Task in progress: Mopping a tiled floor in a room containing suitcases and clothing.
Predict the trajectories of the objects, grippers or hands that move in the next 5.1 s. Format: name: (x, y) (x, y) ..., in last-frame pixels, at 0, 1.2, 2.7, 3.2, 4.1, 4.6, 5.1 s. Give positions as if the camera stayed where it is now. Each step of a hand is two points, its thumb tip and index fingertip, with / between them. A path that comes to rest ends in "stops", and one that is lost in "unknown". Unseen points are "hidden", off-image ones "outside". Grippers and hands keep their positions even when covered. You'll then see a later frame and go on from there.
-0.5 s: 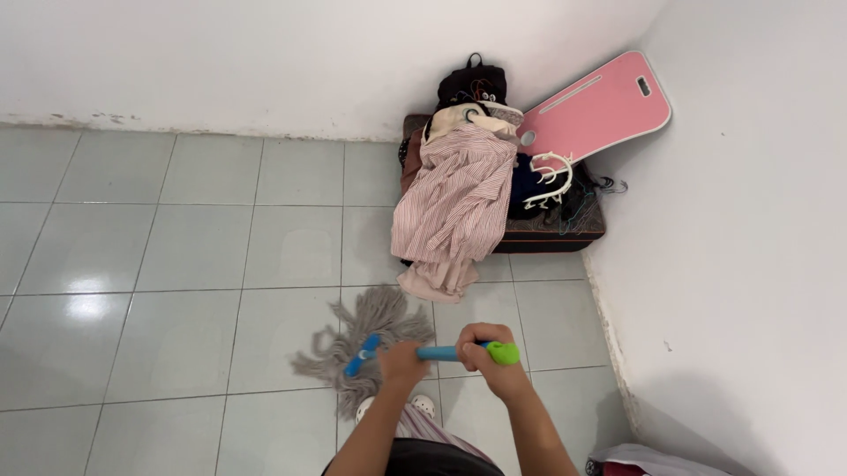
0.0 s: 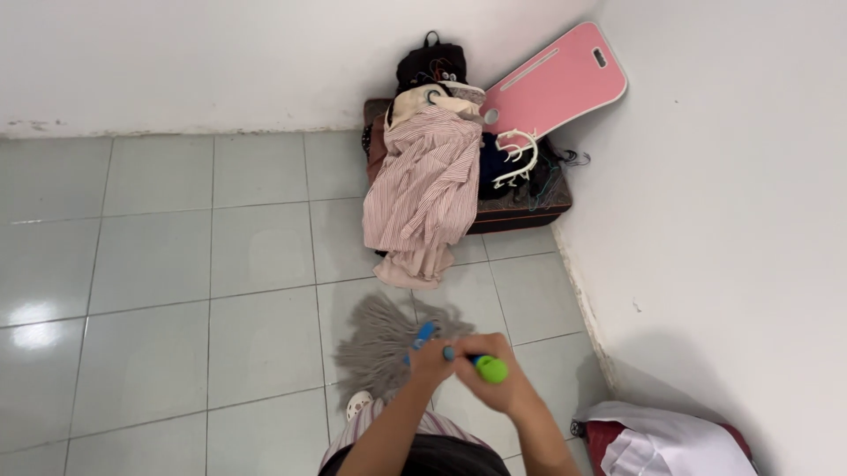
string mop with blue handle: (421, 341) (415, 322) (510, 316) (533, 356) (493, 365) (457, 402) (530, 409)
left hand: (451, 355)/(452, 355) (452, 341)/(450, 336) (532, 328)/(527, 329) (559, 350)/(557, 351) (523, 353)/(521, 354) (473, 358)/(470, 364) (512, 350)/(504, 346)
right hand: (459, 359)/(464, 363) (465, 351)/(471, 354) (608, 338)/(610, 349) (650, 323)/(649, 333) (600, 327)/(601, 336) (565, 383)/(573, 386) (673, 352)/(671, 348)

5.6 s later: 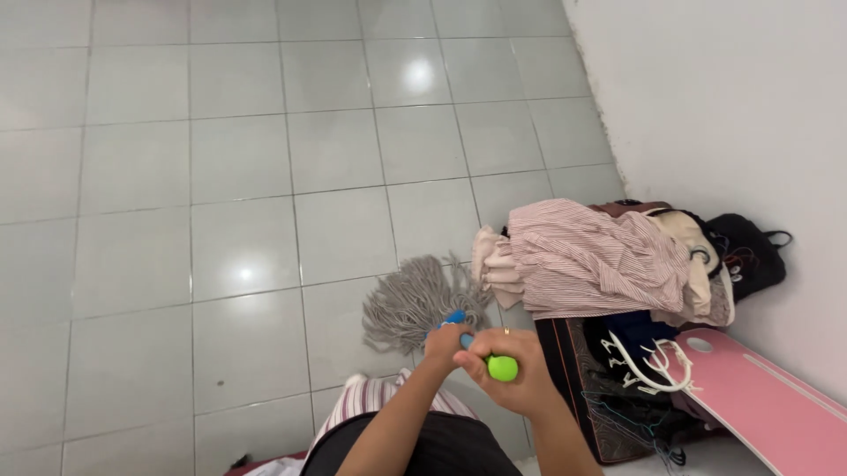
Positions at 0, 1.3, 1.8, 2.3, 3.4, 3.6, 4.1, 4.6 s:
string mop with blue handle: (450, 319) (391, 398) (396, 402) (379, 408) (340, 403) (294, 415) (372, 386) (312, 378)
left hand: (472, 350)/(472, 336) (464, 369)/(448, 364) (443, 359)/(439, 345) (439, 370)/(436, 363) (420, 366)/(413, 369) (394, 376)/(390, 372) (426, 369)/(418, 361) (391, 350)/(388, 347)
right hand: (458, 355)/(474, 365) (530, 394)/(535, 403) (471, 394)/(480, 406) (471, 394)/(472, 398) (465, 432)/(474, 437) (467, 421)/(474, 428) (415, 437)/(425, 429) (451, 380)/(462, 390)

